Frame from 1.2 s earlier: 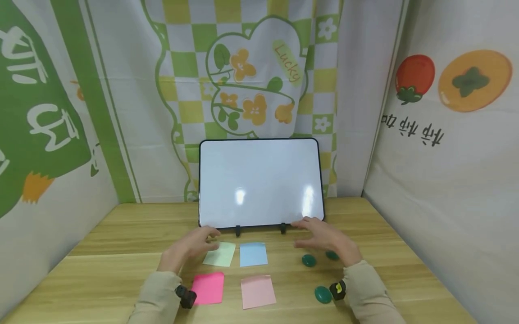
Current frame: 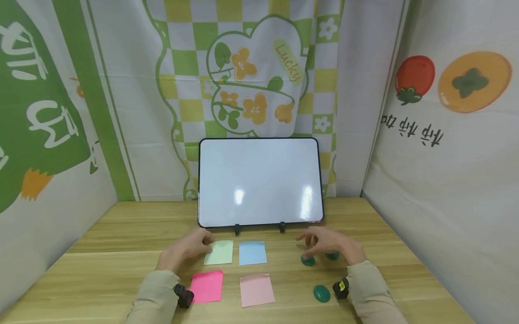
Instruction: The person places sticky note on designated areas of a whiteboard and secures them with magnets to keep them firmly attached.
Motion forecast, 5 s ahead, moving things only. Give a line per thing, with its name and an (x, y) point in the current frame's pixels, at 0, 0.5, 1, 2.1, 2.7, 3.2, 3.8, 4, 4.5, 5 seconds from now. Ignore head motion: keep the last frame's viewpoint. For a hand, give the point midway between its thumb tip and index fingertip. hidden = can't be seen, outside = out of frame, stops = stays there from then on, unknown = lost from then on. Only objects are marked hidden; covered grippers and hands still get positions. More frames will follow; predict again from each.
light green sticky note: (219, 252) (218, 252) (218, 251) (219, 249) (221, 241) (221, 232) (221, 219) (219, 214) (221, 203) (219, 195)
round green magnet: (308, 260) (308, 260) (307, 259) (307, 258) (304, 253) (300, 246) (298, 241) (299, 239) (297, 238) (295, 236)
left hand: (208, 247) (206, 247) (206, 247) (206, 243) (206, 234) (207, 225) (208, 211) (207, 206) (208, 195) (206, 189)
right hand: (292, 245) (293, 249) (296, 255) (298, 257) (295, 251) (290, 245) (288, 240) (288, 238) stops

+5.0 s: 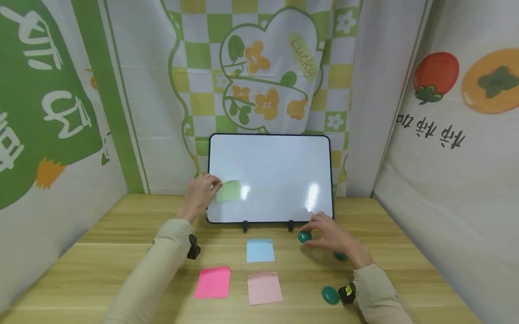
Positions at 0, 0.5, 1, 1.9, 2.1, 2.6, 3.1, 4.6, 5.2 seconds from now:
round green magnet: (305, 236) (296, 229) (287, 221) (262, 201) (258, 197) (246, 191) (234, 187) (229, 182) (229, 183)
right hand: (294, 236) (287, 229) (278, 221) (255, 201) (250, 197) (240, 191) (227, 187) (223, 180) (223, 183)

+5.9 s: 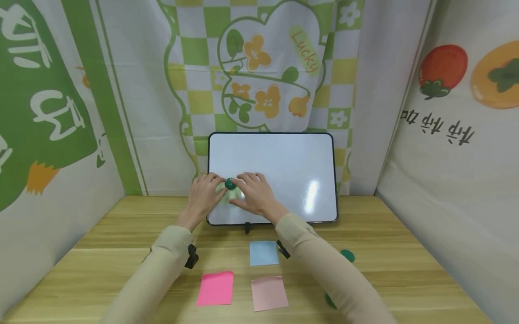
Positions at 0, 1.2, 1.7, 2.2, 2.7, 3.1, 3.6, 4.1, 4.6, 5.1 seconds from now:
left hand: (221, 185) (231, 203) (227, 211) (224, 220) (224, 231) (224, 238) (222, 247) (214, 260) (210, 269) (206, 272)
right hand: (225, 189) (254, 207) (262, 217) (274, 228) (288, 239) (297, 245) (301, 250) (306, 267) (312, 277) (319, 286)

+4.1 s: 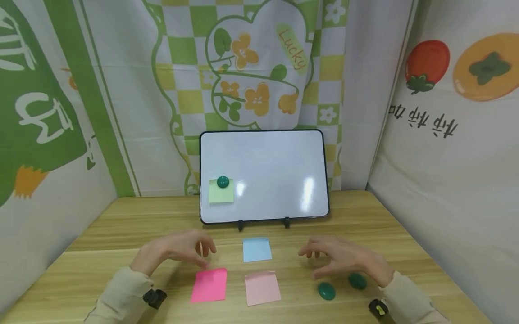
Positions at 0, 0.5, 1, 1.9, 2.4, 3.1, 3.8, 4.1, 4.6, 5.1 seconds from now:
hot pink sticky note: (210, 285) (210, 285) (210, 281) (210, 279) (211, 278) (209, 283) (211, 278) (220, 261) (236, 232) (244, 211)
round green magnet: (326, 291) (326, 291) (326, 290) (319, 283) (320, 283) (315, 278) (312, 277) (311, 274) (310, 271) (309, 270)
left hand: (206, 258) (202, 267) (199, 270) (199, 270) (199, 270) (199, 269) (202, 260) (209, 246) (223, 220) (232, 201)
right hand: (297, 261) (303, 272) (310, 280) (308, 281) (309, 282) (304, 276) (303, 275) (301, 272) stops

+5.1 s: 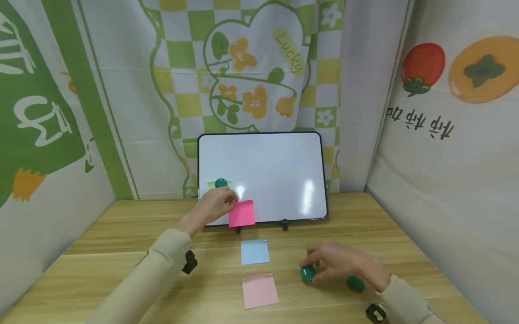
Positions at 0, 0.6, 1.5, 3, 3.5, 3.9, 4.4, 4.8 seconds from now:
hot pink sticky note: (242, 213) (248, 199) (249, 190) stops
round green magnet: (307, 273) (308, 273) (304, 263) (264, 199) (255, 189) (249, 184) stops
left hand: (229, 203) (236, 188) (237, 180) stops
right hand: (298, 272) (298, 272) (295, 262) (256, 200) (247, 190) (242, 184) stops

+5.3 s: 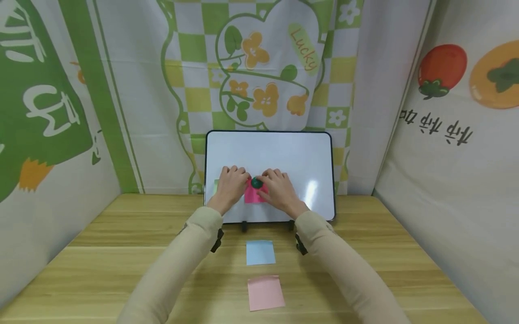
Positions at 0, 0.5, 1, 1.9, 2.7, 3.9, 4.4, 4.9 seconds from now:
left hand: (243, 180) (242, 186) (244, 199) (255, 232) (252, 257) (249, 276) stops
right hand: (250, 184) (259, 190) (269, 196) (291, 216) (313, 236) (331, 252) (346, 270) (352, 283)

